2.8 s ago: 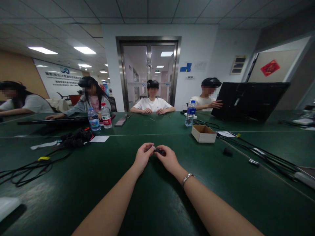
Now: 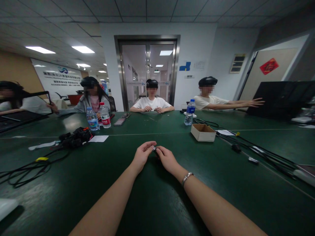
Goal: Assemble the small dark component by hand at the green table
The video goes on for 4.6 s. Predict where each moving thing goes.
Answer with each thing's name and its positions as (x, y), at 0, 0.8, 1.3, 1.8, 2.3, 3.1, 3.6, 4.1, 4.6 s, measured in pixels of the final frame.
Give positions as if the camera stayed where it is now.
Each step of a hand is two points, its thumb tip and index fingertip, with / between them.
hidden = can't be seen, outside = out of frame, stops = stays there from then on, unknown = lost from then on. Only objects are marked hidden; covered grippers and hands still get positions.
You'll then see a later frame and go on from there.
right hand: (156, 149)/(153, 152) (157, 149)/(154, 151) (157, 148)/(155, 153) (157, 148)/(156, 154) (157, 148)/(156, 154) (158, 148)/(158, 146) stops

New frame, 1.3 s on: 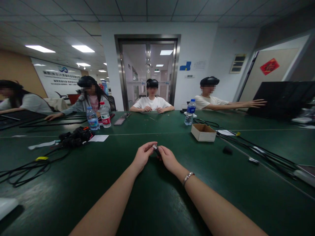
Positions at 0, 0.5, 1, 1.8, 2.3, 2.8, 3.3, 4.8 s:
left hand: (155, 148)/(156, 143) (155, 148)/(154, 141) (155, 148)/(154, 142) (155, 149)/(154, 146) (157, 148)/(156, 147) (159, 149)/(156, 148) (158, 149)/(156, 147) (157, 149)/(156, 151)
right hand: (158, 147)/(155, 153) (158, 147)/(156, 154) (157, 148)/(156, 154) (158, 148)/(158, 146) stops

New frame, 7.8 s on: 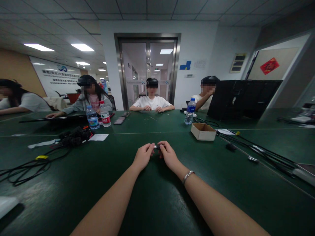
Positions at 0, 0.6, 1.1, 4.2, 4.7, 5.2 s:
small black component with metal tip: (158, 147) (159, 147) (158, 147) (23, 183) stops
small black component: (231, 147) (231, 147) (231, 147) hidden (175, 145) (165, 143)
small silver connector: (253, 159) (253, 159) (253, 159) hidden hidden (158, 145)
left hand: (154, 144)/(154, 152) (156, 147)/(157, 146) (155, 145)/(155, 150) (148, 152)/(149, 149) (156, 156)/(155, 147) (158, 158)/(155, 147)

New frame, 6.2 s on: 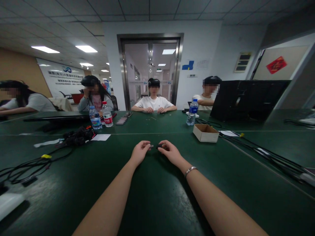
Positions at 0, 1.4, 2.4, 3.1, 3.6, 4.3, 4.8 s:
left hand: (149, 145)/(150, 143) (152, 144)/(152, 147) (153, 145)/(151, 148) (153, 145)/(152, 147) (154, 147)/(153, 146) (153, 145)/(153, 148) (152, 144)/(152, 151)

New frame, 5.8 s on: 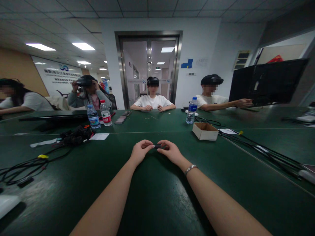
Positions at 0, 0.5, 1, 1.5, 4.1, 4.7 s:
left hand: (154, 146)/(153, 145) (154, 148)/(152, 145) (154, 147)/(151, 141) (153, 144)/(153, 147) (141, 156)/(142, 151) (155, 144)/(157, 148)

